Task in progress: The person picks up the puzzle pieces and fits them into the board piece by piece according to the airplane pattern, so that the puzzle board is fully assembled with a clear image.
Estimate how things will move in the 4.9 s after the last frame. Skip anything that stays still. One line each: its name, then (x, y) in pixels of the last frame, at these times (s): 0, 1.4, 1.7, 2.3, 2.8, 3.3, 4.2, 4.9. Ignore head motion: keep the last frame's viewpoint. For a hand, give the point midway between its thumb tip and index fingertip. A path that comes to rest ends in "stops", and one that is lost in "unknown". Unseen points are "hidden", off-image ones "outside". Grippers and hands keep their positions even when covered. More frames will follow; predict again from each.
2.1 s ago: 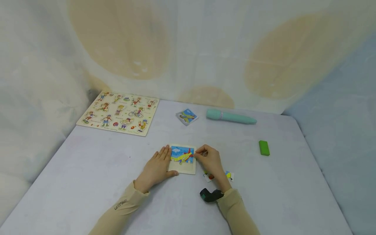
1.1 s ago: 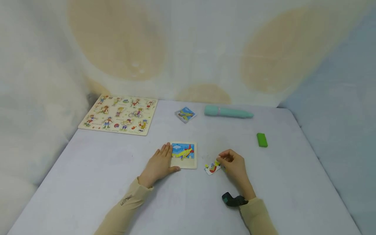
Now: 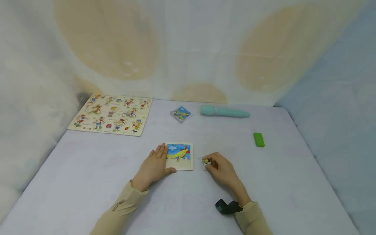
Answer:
airplane nose puzzle piece: (207, 163) (171, 163) stops
right hand: (205, 163) (172, 161) (169, 162) (171, 160) (175, 156) (216, 157) stops

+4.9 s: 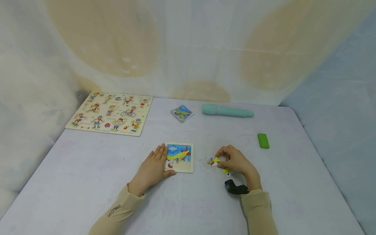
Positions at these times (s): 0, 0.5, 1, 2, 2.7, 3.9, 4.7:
airplane body puzzle piece: (213, 162) (211, 158) (198, 157) (179, 163) stops
yellow and blue wing puzzle piece: (227, 172) (227, 172) (227, 172) (227, 172) (227, 172) (227, 172) (220, 156)
right hand: (218, 162) (216, 157) (202, 155) (183, 163) (183, 162) (230, 164) (219, 155)

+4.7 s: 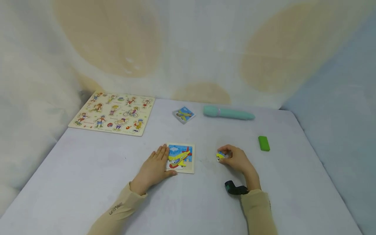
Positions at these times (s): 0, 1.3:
yellow and blue wing puzzle piece: (221, 157) (190, 162)
right hand: (220, 156) (193, 159)

